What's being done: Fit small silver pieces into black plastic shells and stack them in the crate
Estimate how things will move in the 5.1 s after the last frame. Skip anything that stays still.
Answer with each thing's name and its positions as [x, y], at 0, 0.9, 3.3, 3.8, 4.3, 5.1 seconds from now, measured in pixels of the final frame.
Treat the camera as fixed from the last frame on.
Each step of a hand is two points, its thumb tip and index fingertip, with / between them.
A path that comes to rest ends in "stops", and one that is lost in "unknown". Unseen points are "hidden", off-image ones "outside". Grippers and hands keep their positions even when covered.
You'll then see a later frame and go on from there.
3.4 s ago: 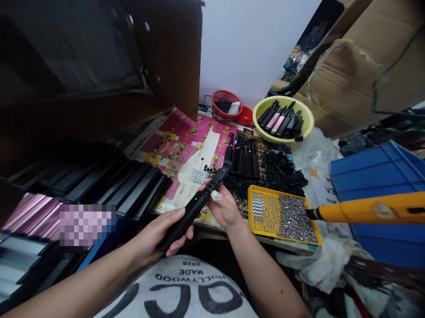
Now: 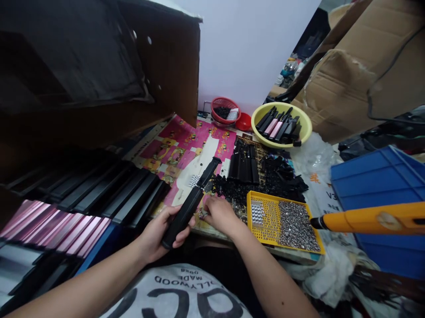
black plastic shell: [191, 203] [203, 210] hidden hidden hidden hidden
black plastic shell: hidden hidden hidden [188, 143] [179, 149] [180, 212]
black plastic shell: [254, 165] [254, 165] [260, 152] [206, 145] [203, 154] [203, 154]
left hand: [184, 208]/[194, 215] [196, 216]/[205, 220] [251, 159]/[247, 167] unknown
right hand: [206, 216]/[207, 211] [213, 199]/[212, 189] [250, 161]/[249, 159] [197, 155]/[197, 149] [202, 162]/[203, 156] [200, 214]/[199, 208]

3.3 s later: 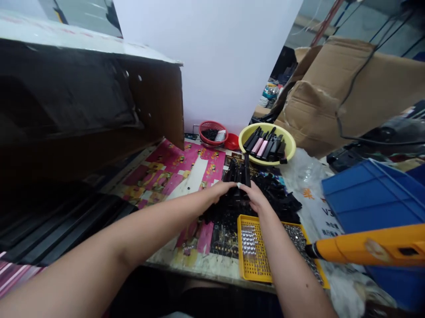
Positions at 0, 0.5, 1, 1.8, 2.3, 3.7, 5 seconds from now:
black plastic shell: hidden [173, 168] [164, 175] [159, 249] [155, 258] hidden hidden
black plastic shell: [247, 172] [192, 169] [190, 178] stops
right hand: [238, 181]/[238, 179] [182, 179]/[183, 173] [188, 186]/[189, 180] [186, 247]/[185, 239] [183, 229]/[185, 228] [222, 205]/[205, 207] [201, 242]/[196, 232]

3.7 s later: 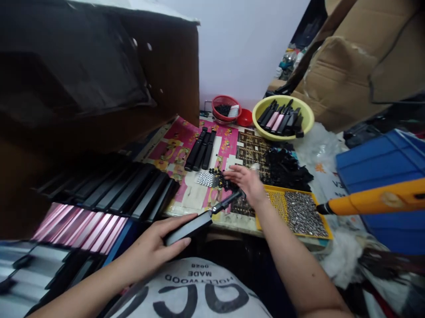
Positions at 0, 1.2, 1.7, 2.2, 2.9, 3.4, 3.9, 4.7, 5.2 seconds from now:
black plastic shell: [194, 151] [194, 149] [196, 149] [203, 206] [208, 208] [220, 209] [209, 224] [96, 173] hidden
right hand: [244, 170]/[226, 174] [222, 203]/[217, 196] [220, 206]/[215, 197] [215, 209]/[215, 201] [222, 194]/[224, 196] [227, 203]/[223, 193] [263, 176]/[240, 173] [224, 193]/[219, 194] [219, 198]/[214, 197]

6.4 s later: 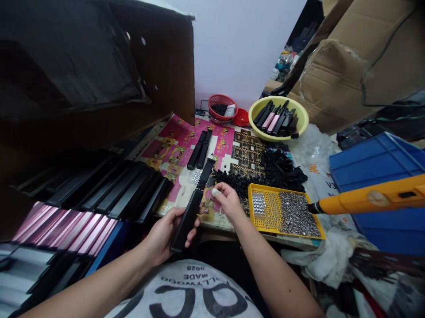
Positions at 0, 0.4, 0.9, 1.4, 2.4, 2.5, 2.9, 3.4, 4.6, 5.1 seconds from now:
black plastic shell: [192, 208] [197, 206] [202, 203] [199, 214] [101, 174] [111, 161] hidden hidden hidden hidden
black plastic shell: [196, 152] [196, 152] [196, 152] [196, 152] [196, 152] [196, 152] [192, 150] [185, 146] [203, 200] [200, 235]
left hand: [188, 208]/[199, 211] [197, 217]/[198, 210] [198, 223]/[199, 213] [190, 232]/[197, 209] [126, 189]/[111, 185] [135, 163]/[122, 151] unknown
right hand: [212, 192]/[213, 193] [208, 191]/[210, 191] [212, 196]/[210, 185] [254, 170]/[233, 169] [223, 190]/[209, 195] [224, 197]/[215, 200] [215, 211]/[210, 207] [207, 215]/[205, 208] [212, 191]/[208, 183] [231, 186]/[208, 195]

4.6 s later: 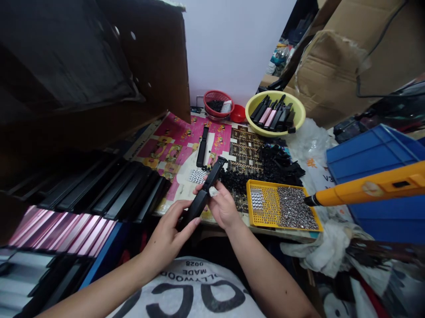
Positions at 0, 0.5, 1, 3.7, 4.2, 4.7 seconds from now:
black plastic shell: [201, 198] [200, 233] [140, 191] hidden hidden hidden
black plastic shell: [202, 148] [202, 148] [202, 148] [203, 148] [201, 152] [189, 228]
left hand: [197, 220]/[198, 205] [202, 230]/[206, 222] [146, 201]/[147, 186] [213, 152]/[203, 153] [203, 146]/[201, 157] [185, 226]/[191, 252]
right hand: [209, 189]/[205, 181] [228, 183]/[205, 193] [206, 215]/[204, 196] [213, 214]/[206, 203] [213, 210]/[210, 196] [214, 207]/[213, 204]

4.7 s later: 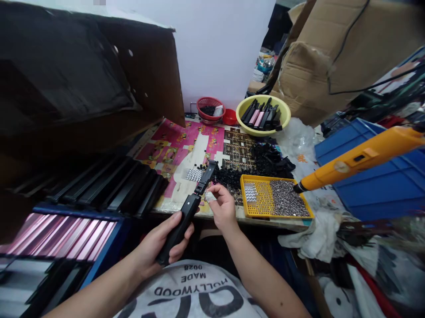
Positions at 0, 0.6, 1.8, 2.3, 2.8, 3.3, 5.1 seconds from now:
black plastic shell: [187, 215] [196, 224] [192, 244] [170, 218] [122, 161] hidden hidden
bunch of black plastic shells: hidden hidden hidden hidden [116, 189] [65, 175] [102, 180]
left hand: [183, 214]/[189, 236] [177, 237]/[189, 236] [190, 258]/[198, 227] [171, 229]/[167, 223] [134, 168]/[122, 166] [62, 149]/[78, 152] [107, 170]/[97, 159]
right hand: [208, 195]/[208, 193] [200, 210]/[196, 199] [194, 194]/[175, 215] [212, 193]/[200, 201] [169, 185]/[165, 187] [183, 183]/[177, 186] [148, 186]/[153, 180]

